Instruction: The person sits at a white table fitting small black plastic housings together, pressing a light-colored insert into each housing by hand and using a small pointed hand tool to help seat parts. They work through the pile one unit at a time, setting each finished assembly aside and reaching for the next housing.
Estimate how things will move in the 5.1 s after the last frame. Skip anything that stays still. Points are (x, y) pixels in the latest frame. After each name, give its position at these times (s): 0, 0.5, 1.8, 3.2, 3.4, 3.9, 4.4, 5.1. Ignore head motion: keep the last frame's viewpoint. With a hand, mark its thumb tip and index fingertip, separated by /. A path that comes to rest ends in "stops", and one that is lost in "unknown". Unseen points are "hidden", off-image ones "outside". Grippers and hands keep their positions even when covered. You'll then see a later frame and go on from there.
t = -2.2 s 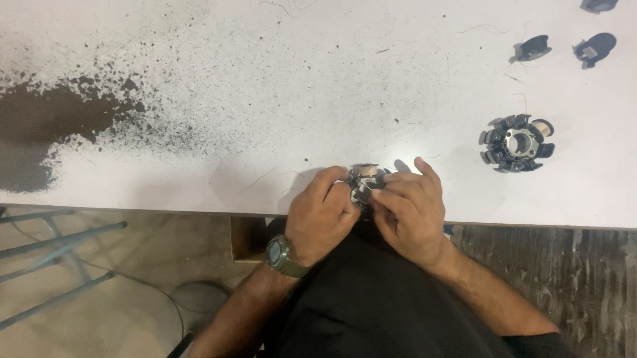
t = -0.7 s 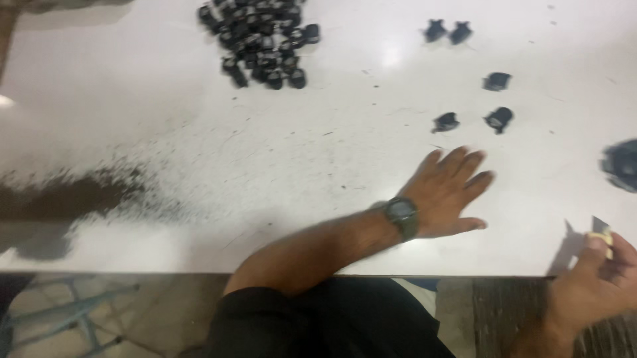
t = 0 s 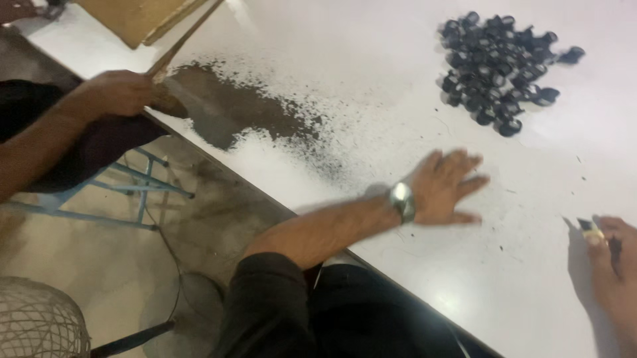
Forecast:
small blade tool with yellowish handle: (593, 234) (559, 236) (565, 321) (510, 322) (487, 355) (480, 355) (475, 357) (480, 342)
black plastic housing: hidden hidden (474, 275) (480, 319) stops
left hand: (477, 219)/(483, 173) (449, 178)/(445, 115) (448, 299)/(454, 264) (456, 327)/(461, 316) (463, 325)/(466, 313) (458, 324)/(467, 319) (459, 319)/(462, 314) (454, 315)/(460, 305)
right hand: (587, 227)/(597, 226) (552, 238)/(563, 234) (557, 327)/(562, 324) (470, 337)/(497, 324) (476, 350)/(493, 350) (469, 341)/(483, 341) (466, 343)/(478, 344) (477, 342)/(483, 340)

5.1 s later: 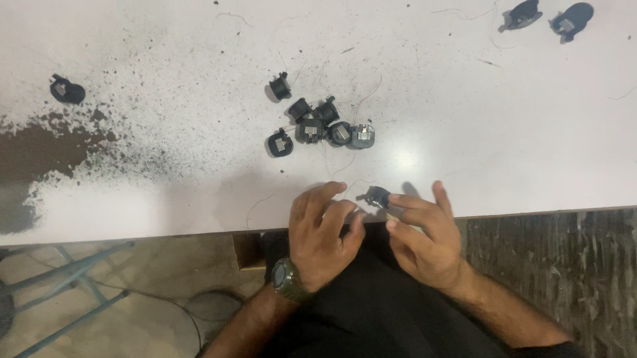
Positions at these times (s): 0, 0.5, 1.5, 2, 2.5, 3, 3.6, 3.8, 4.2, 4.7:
small blade tool with yellowish handle: (392, 219) (396, 185) (396, 224) (405, 225) (420, 166) (402, 184) (403, 184) (399, 227) (395, 230) (395, 234)
black plastic housing: (377, 197) (378, 200) (383, 202) (390, 193) (513, 92) stops
black plastic housing: (362, 135) (362, 135) (362, 135) (362, 135) (370, 162) (377, 197) stops
left hand: (356, 213)/(353, 202) (360, 210)/(359, 201) (372, 213)/(364, 209) (379, 209)/(372, 202) (353, 167)/(370, 155) (365, 212)/(363, 211) (369, 213)/(367, 205) (367, 215)/(366, 207) (366, 213)/(365, 210) (365, 211)/(362, 205)
right hand: (392, 219)/(391, 218) (377, 213)/(385, 191) (388, 224)/(394, 217) (393, 211)/(398, 203) (413, 194)/(405, 176) (381, 215)/(391, 191) (383, 214)/(393, 192) (389, 225)/(397, 217) (384, 222)/(389, 217) (385, 224)/(388, 220)

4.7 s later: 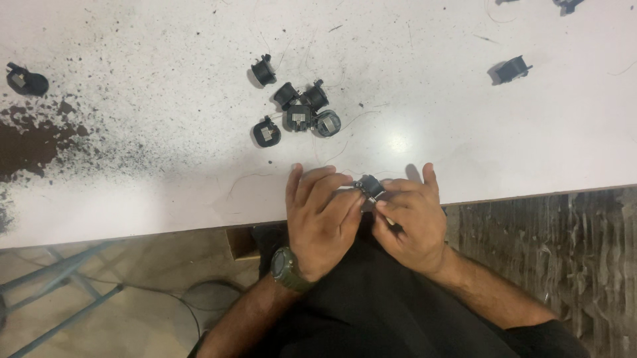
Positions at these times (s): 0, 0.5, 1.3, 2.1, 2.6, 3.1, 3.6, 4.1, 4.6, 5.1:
small blade tool with yellowish handle: (390, 222) (389, 200) (387, 165) (388, 172) (387, 174) (386, 174) (386, 174) (387, 173) (391, 203) (398, 216)
left hand: (359, 199)/(356, 194) (356, 201)/(358, 195) (356, 193)/(353, 179) (345, 197)/(344, 193) (346, 197)/(346, 193) (346, 205)/(346, 201) (349, 199)/(350, 197) (359, 192)/(353, 185) (359, 201)/(353, 197) (367, 205)/(360, 196)
right hand: (379, 212)/(383, 208) (377, 210)/(379, 209) (374, 201)/(377, 173) (370, 202)/(378, 181) (368, 206)/(375, 183) (369, 206)/(376, 183) (369, 205)/(377, 184) (371, 205)/(377, 184) (382, 211)/(388, 201) (386, 202)/(386, 194)

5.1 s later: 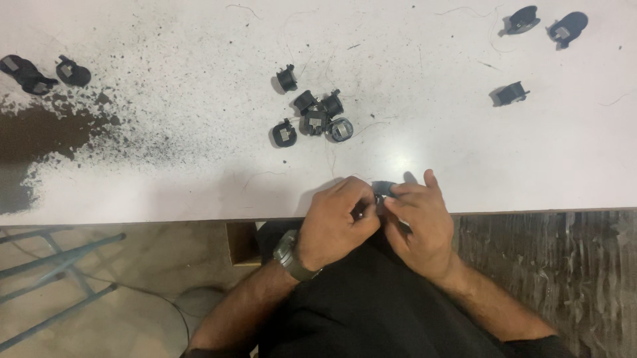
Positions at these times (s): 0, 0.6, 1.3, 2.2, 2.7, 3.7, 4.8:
small blade tool with yellowish handle: (401, 222) (416, 173) (404, 189) (429, 169) (400, 175) (397, 222) hidden
black plastic housing: (383, 191) (481, 108) stops
black plastic housing: (340, 129) (360, 170) (379, 190) stops
left hand: (372, 208)/(367, 200) (371, 179)/(351, 163) (375, 199)/(382, 173) (370, 201)/(373, 178) (372, 210)/(373, 201) (366, 202)/(364, 200) (360, 204)/(365, 197)
right hand: (390, 208)/(391, 200) (405, 198)/(404, 179) (381, 220)/(390, 206) (401, 209)/(410, 184) (382, 206)/(389, 183) (386, 213)/(390, 209) (383, 212)/(382, 208)

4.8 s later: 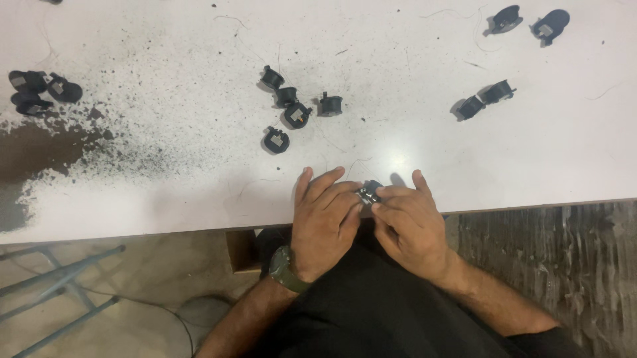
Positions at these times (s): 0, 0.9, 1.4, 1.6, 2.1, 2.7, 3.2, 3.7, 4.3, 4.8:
small blade tool with yellowish handle: hidden (386, 183) (396, 204) (390, 230) (391, 231) (426, 171) (375, 171) (393, 180) (385, 222) (384, 224)
black plastic housing: (371, 191) (368, 200) (371, 199) (373, 203) (373, 200) (448, 132) stops
black plastic housing: (276, 140) (276, 140) (276, 140) (276, 140) (276, 140) (276, 140) (353, 186) (365, 193) stops
left hand: (355, 206)/(359, 199) (365, 206)/(360, 204) (357, 208)/(350, 208) (362, 213)/(355, 211) (359, 213)/(355, 210) (290, 147)/(264, 132) (353, 205)/(343, 172) (355, 209)/(354, 200) (354, 209)/(353, 207) (353, 204)/(351, 201)
right hand: (378, 214)/(377, 210) (373, 212)/(378, 192) (379, 218)/(383, 206) (378, 223)/(384, 217) (381, 224)/(384, 216) (424, 184)/(421, 179) (362, 204)/(367, 176) (374, 211)/(382, 189) (374, 217)/(376, 209) (375, 216)/(377, 212)

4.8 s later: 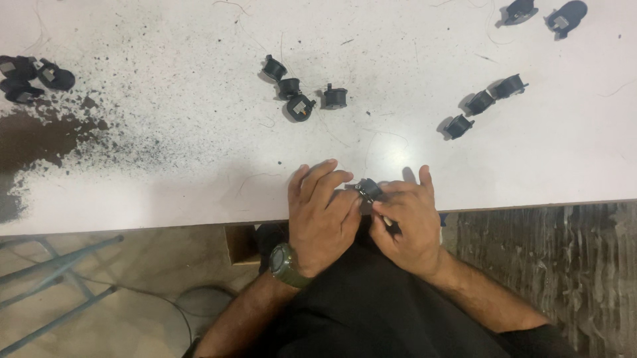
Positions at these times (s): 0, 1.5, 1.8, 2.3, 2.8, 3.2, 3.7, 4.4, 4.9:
small blade tool with yellowish handle: (387, 221) (384, 176) (384, 178) (386, 179) (391, 226) (402, 216) (427, 167) (384, 174) (414, 174)
black plastic housing: (368, 190) (367, 193) (368, 197) (369, 199) (379, 202) (386, 190) (453, 93) stops
black plastic housing: (333, 97) (333, 97) (333, 97) (333, 97) (333, 97) (333, 97) (355, 118) (385, 198) (385, 199)
left hand: (356, 200)/(353, 198) (353, 204)/(353, 198) (349, 196)/(346, 190) (350, 201)/(348, 194) (365, 208)/(358, 209) (367, 195)/(361, 194) (345, 129)/(354, 103) (368, 212)/(381, 192) (361, 218)/(380, 189)
right hand: (378, 212)/(380, 208) (367, 208)/(374, 183) (368, 211)/(371, 187) (372, 212)/(374, 188) (380, 221)/(386, 211) (390, 200)/(394, 193) (414, 190)/(415, 175) (381, 213)/(373, 181) (387, 223)/(398, 181)

